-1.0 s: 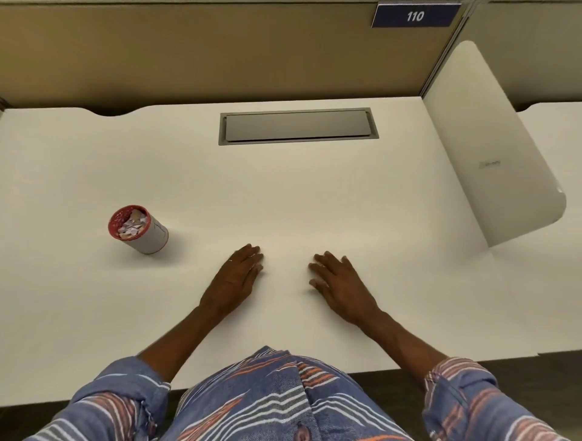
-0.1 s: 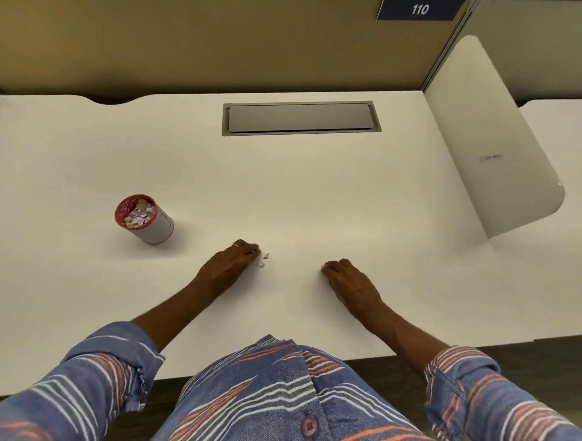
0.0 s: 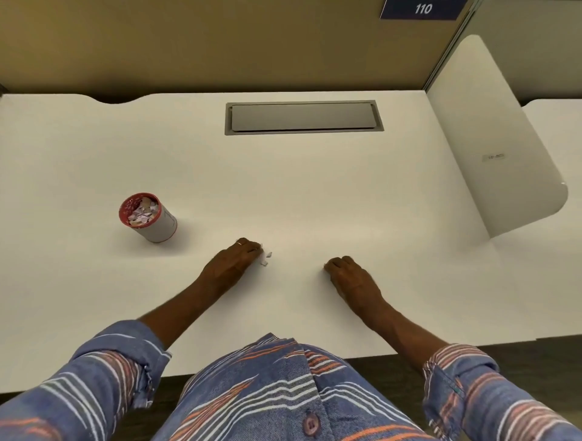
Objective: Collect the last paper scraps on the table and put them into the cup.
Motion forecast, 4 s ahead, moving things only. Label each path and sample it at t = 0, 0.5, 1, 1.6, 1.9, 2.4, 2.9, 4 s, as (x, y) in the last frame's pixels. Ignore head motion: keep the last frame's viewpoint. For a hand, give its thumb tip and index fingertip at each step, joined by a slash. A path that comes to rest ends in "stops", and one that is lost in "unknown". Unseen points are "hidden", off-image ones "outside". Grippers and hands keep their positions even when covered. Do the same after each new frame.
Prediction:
bunch of white paper scraps: hidden (244, 245) (140, 202) (142, 207) (132, 212) hidden hidden hidden
bunch of white and tan paper scraps: hidden (337, 263) (302, 244) (245, 232) (166, 209) (130, 201) hidden hidden
left hand: (246, 260)/(262, 249) (238, 238)/(245, 235) (132, 191)/(139, 187) (128, 207)/(140, 199) (108, 200)/(121, 184) (105, 207)/(115, 186) (115, 213)/(125, 195) (145, 209)/(152, 204)
right hand: (340, 275)/(331, 269) (335, 257)/(335, 253) (302, 245)/(304, 236) (244, 231)/(242, 223) (165, 207)/(163, 199) (128, 198)/(123, 193) (143, 202)/(142, 204) (279, 263)/(286, 247)

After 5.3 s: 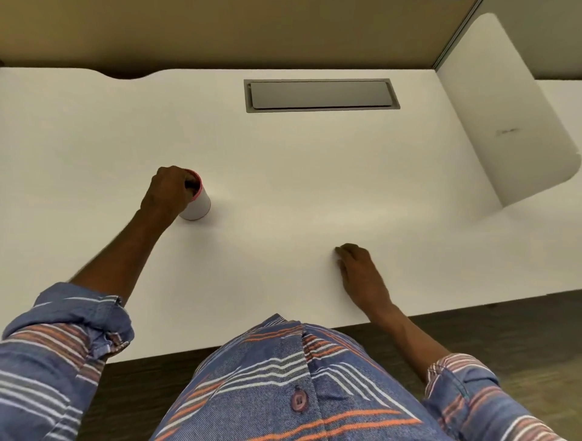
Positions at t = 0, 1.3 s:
left hand: (186, 190)/(193, 183) (165, 180)/(173, 161)
right hand: (345, 264)/(342, 250) (198, 181)/(191, 175)

